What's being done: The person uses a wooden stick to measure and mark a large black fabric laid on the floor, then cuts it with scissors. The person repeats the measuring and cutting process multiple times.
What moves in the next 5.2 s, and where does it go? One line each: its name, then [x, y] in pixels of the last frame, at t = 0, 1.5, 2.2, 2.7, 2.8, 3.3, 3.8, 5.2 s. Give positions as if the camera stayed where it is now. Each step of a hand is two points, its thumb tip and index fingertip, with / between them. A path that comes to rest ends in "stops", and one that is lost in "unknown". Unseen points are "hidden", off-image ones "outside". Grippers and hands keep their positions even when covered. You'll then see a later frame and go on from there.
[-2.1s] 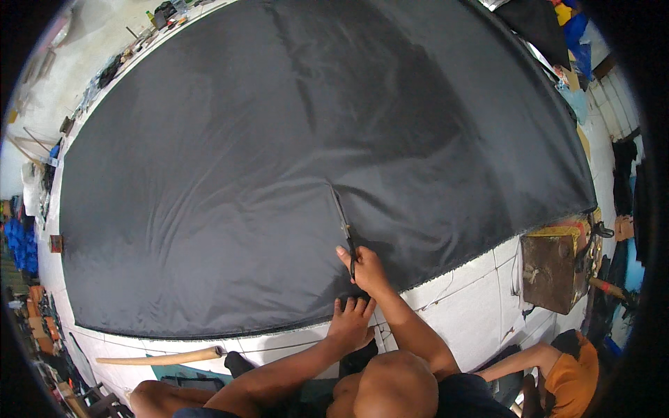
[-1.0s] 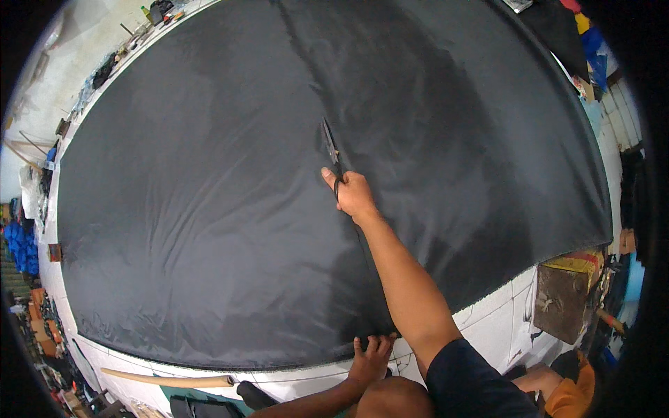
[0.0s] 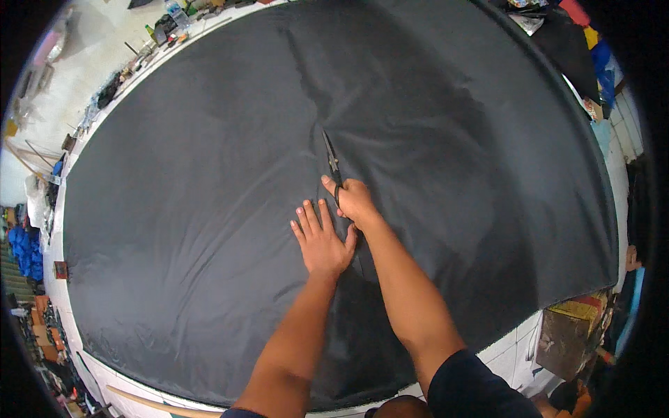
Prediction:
black-handled scissors: [333, 165] [294, 40] [289, 31] [278, 10] [276, 9] outside outside [447, 140]
left hand: [350, 226]/[318, 201] [361, 252]/[329, 232] [293, 86]/[273, 76] [295, 95]/[275, 83] [295, 96]/[275, 85] [298, 100]/[278, 90] [301, 103]/[280, 95] [280, 213]/[276, 168]
right hand: [325, 177]/[335, 199] [297, 84]/[313, 99] [301, 87]/[314, 103] [290, 54]/[301, 71] [290, 55]/[301, 71] [280, 29]/[290, 43] [274, 18]/[284, 26] [419, 189]/[443, 185]

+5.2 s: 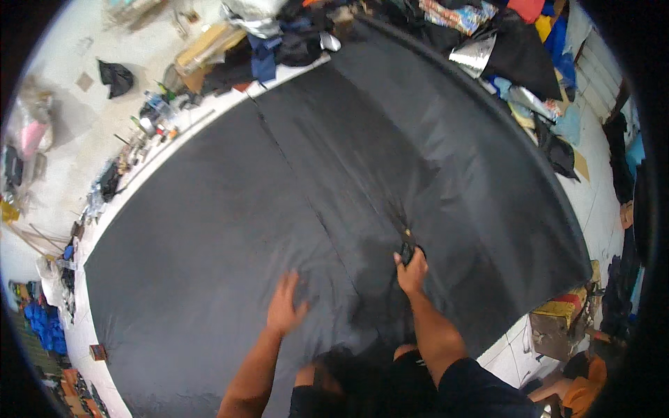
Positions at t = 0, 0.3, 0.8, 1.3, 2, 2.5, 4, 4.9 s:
black-handled scissors: [408, 240] [472, 336] [475, 389] [466, 398] stops
large black fabric with silver backing: [429, 178] [429, 178] [429, 178] [429, 178] [459, 148] [495, 100] [383, 79] [83, 213]
left hand: [305, 303]/[294, 275] outside [270, 410]/[262, 404] outside outside [505, 199]/[486, 201] [177, 58]/[202, 76] [67, 168]/[85, 175]
right hand: [399, 258]/[417, 248] [452, 342]/[464, 338] [451, 391]/[457, 384] [433, 365]/[430, 356] [558, 276]/[545, 278] [604, 353]/[602, 332] outside outside

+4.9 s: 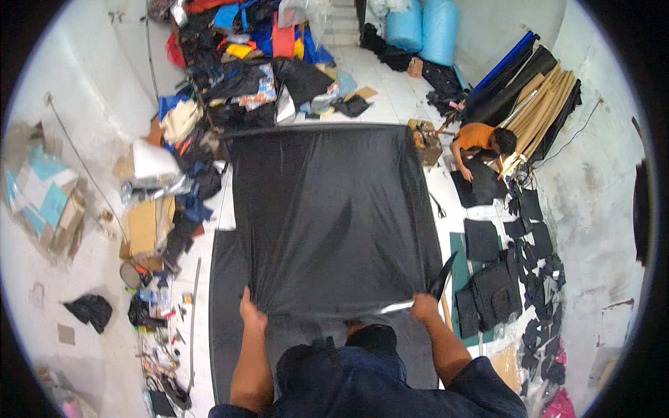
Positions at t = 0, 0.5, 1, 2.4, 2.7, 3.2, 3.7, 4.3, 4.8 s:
large black fabric with silver backing: [329, 219] [335, 253] [343, 322] outside outside outside outside outside outside
left hand: [247, 288]/[256, 284] [246, 318]/[256, 312] outside outside outside outside outside outside unknown
right hand: [414, 306]/[414, 300] [426, 323]/[427, 318] outside outside outside outside outside outside outside

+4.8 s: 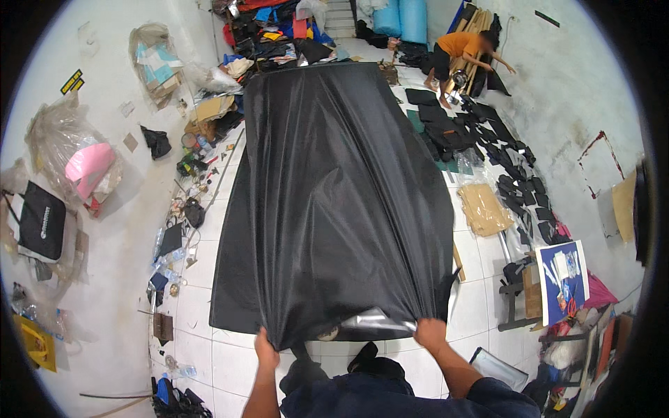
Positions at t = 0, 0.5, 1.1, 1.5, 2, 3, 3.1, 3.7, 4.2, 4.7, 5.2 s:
large black fabric with silver backing: [340, 199] [316, 195] [329, 232] [327, 261] [311, 248] [310, 244] [308, 243] [320, 252] [327, 258] [338, 269] [349, 276]
round concrete-filled can weight: [328, 334] [328, 334] [328, 334] [328, 334] [328, 334] [328, 334] [328, 334] [328, 334] [327, 330] [335, 358] [334, 360]
left hand: [263, 328]/[271, 325] [231, 288]/[235, 286] [242, 300]/[236, 295] [270, 333]/[269, 329] [247, 302]/[246, 302] [242, 322]/[237, 323] [242, 320]/[239, 322] [266, 318]/[269, 321] [275, 318]/[277, 321] [274, 320]/[274, 324] [273, 325]/[270, 329]
right hand: [416, 332]/[422, 329] [423, 305]/[427, 299] [416, 317]/[415, 311] [403, 332]/[403, 328] [407, 323]/[407, 319] [399, 327]/[399, 319] [396, 326]/[396, 319] [380, 326]/[384, 320] [328, 336]/[328, 329] [334, 365]/[334, 357] [401, 316]/[409, 314]

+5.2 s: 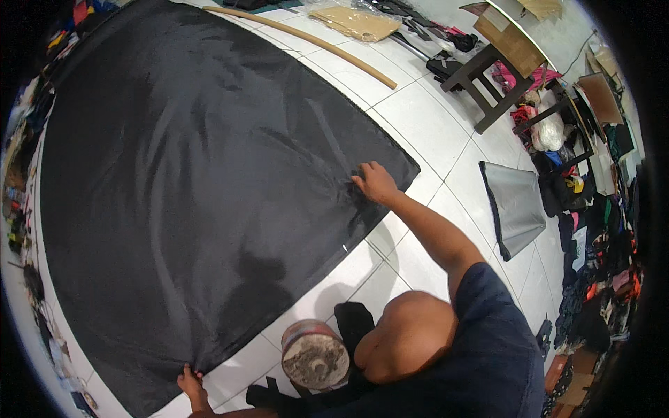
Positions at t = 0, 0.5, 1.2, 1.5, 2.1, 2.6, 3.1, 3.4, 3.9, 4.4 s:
large black fabric with silver backing: [204, 183] [210, 183] [206, 221] [191, 244] [159, 236] [155, 232] [183, 204] [201, 184] [188, 173] [165, 134]
left hand: [183, 363]/[187, 371] [175, 371]/[156, 374] [179, 366]/[157, 368] [186, 364]/[162, 365] unknown

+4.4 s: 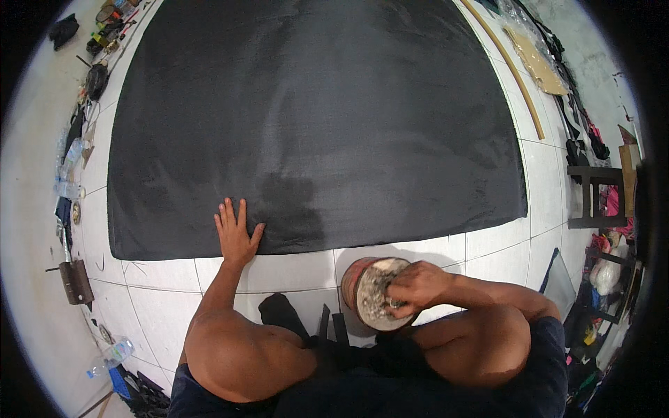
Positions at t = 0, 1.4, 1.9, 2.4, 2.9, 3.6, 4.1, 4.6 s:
round concrete-filled can weight: [378, 294] [386, 205] stops
left hand: [262, 225]/[241, 201] [233, 333]/[215, 300] [423, 324]/[393, 320] outside outside unknown
right hand: [392, 308]/[398, 294] [497, 407]/[497, 403] [589, 276]/[582, 283] [617, 175]/[613, 189] [586, 80]/[587, 88] unknown

